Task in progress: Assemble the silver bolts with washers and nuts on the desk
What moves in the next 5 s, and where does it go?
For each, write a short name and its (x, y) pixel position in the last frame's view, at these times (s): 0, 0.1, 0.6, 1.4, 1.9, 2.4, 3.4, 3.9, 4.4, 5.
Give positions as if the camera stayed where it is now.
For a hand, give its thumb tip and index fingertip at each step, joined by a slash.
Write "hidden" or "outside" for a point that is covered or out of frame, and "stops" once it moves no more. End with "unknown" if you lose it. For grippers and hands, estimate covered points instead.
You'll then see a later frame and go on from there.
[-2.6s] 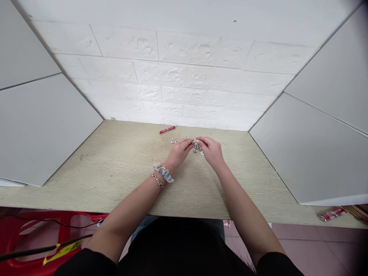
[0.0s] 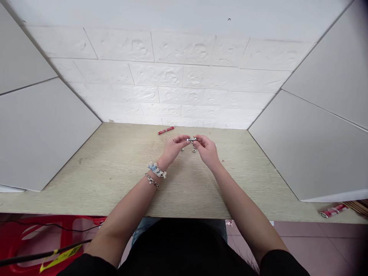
right hand: (193, 142)/(193, 138) (194, 142)/(193, 138) (197, 139)/(199, 151) (196, 140)/(195, 145) (195, 142)/(193, 143) (195, 142)/(192, 139) (195, 143)/(195, 138) (194, 142)/(194, 140) (193, 143)/(192, 140) (193, 143)/(192, 143)

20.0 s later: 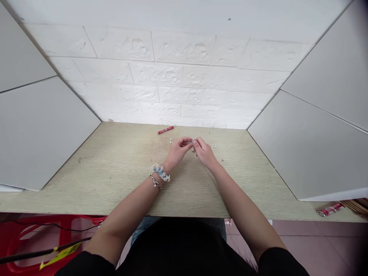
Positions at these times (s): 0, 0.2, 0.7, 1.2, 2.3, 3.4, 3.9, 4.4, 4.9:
silver bolt with washer and nut: (193, 143) (192, 143) (192, 144) (194, 144) (230, 144) (230, 147) stops
silver washer: hidden hidden hidden hidden (207, 151) (207, 152) (206, 151) (197, 145) (193, 145)
left hand: (194, 144)/(193, 141) (195, 145)/(194, 142) (194, 147)/(195, 144) (196, 149)/(196, 143) (178, 145)/(185, 142) (178, 144)/(186, 142) (180, 144)/(187, 143) (191, 141)/(194, 142) (193, 144)/(194, 148)
right hand: (194, 141)/(194, 147) (195, 139)/(194, 147) (192, 142)/(195, 144) (194, 142)/(196, 144) (232, 143)/(230, 143) (207, 154)/(208, 152) (207, 153)/(208, 153) (198, 148)/(198, 147) (193, 148)/(191, 145)

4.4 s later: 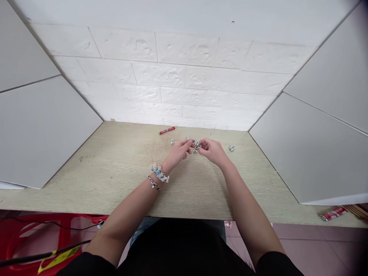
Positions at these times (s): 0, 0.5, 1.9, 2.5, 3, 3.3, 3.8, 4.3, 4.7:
silver washer: (198, 146) (195, 146) (192, 143) (176, 133) (180, 134) (185, 137) (189, 140) stops
silver bolt: (183, 148) (183, 148) (183, 148) (183, 148) (185, 148) (196, 142) (194, 143) stops
left hand: (193, 142)/(196, 143) (195, 145)/(195, 148) (192, 142)/(195, 145) (175, 131)/(178, 133) (178, 133)/(182, 134) (182, 136)/(186, 137) (187, 140)/(191, 140) (189, 140)/(193, 139) (192, 141)/(192, 136)
right hand: (200, 149)/(199, 148) (194, 149)/(193, 146) (193, 147)/(191, 139) (184, 153)/(182, 149) (184, 153)/(181, 150) (195, 144)/(193, 141) (192, 145)/(190, 140) (193, 144)/(192, 141) (194, 142)/(191, 145)

